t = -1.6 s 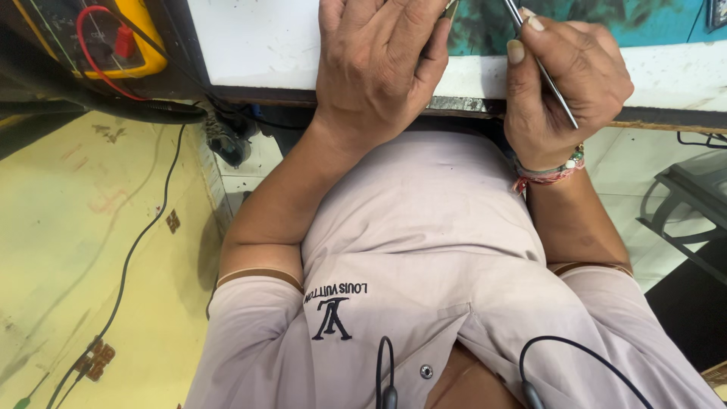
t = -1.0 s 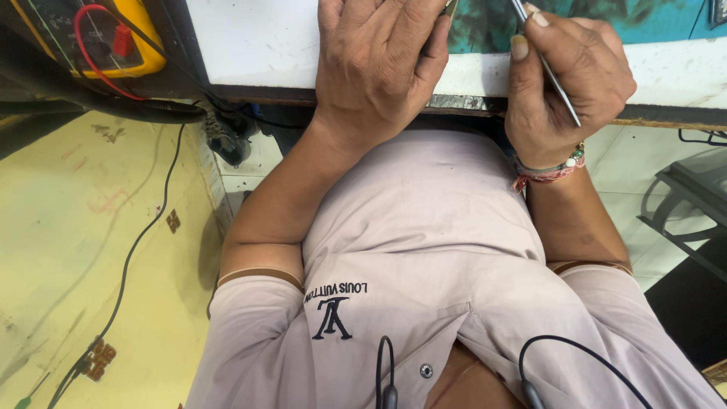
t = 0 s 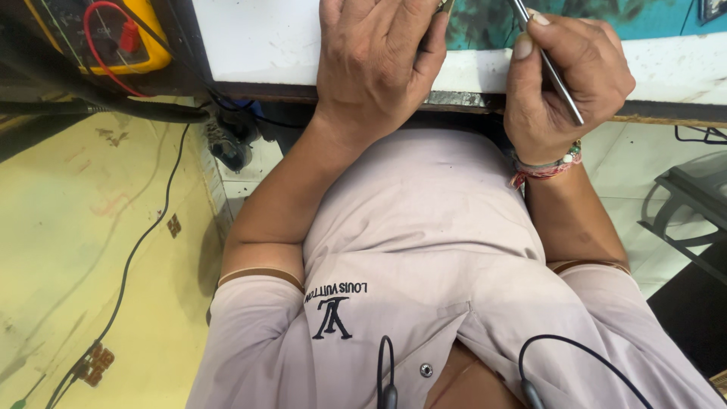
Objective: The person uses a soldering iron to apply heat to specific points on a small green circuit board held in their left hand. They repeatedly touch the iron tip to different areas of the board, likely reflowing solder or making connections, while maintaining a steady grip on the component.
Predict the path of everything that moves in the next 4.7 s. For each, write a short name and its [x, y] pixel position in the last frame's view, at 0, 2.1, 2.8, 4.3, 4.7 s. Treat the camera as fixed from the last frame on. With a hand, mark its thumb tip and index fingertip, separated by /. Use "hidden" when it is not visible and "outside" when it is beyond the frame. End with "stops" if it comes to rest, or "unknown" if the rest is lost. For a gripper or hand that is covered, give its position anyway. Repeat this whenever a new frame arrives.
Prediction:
small green circuit board: [445, 5] [481, 26] [441, 2] outside outside
soldering iron with gray handle: hidden hidden [653, 91] [537, 72] [539, 68]
left hand: [438, 19]/outside [185, 161]/[46, 105] [458, 16]/outside outside outside
right hand: [526, 34]/[533, 19] [496, 118]/[527, 111] [624, 53]/[642, 37] [505, 37]/[531, 29] [505, 32]/[531, 27]

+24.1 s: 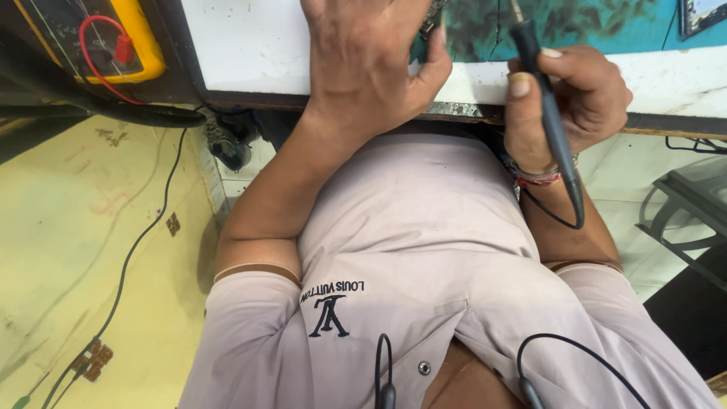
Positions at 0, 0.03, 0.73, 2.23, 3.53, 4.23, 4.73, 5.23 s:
soldering iron with gray handle: [549, 102] [542, 100] [518, 93] [509, 96] [511, 90] [514, 89] [515, 88] [509, 93]
right hand: [522, 73]/[548, 58] [515, 73]/[541, 59] [494, 60]/[513, 54] [485, 64]/[502, 58] [482, 61]/[501, 53] [485, 60]/[506, 50] [486, 56]/[507, 47] [483, 60]/[500, 53]

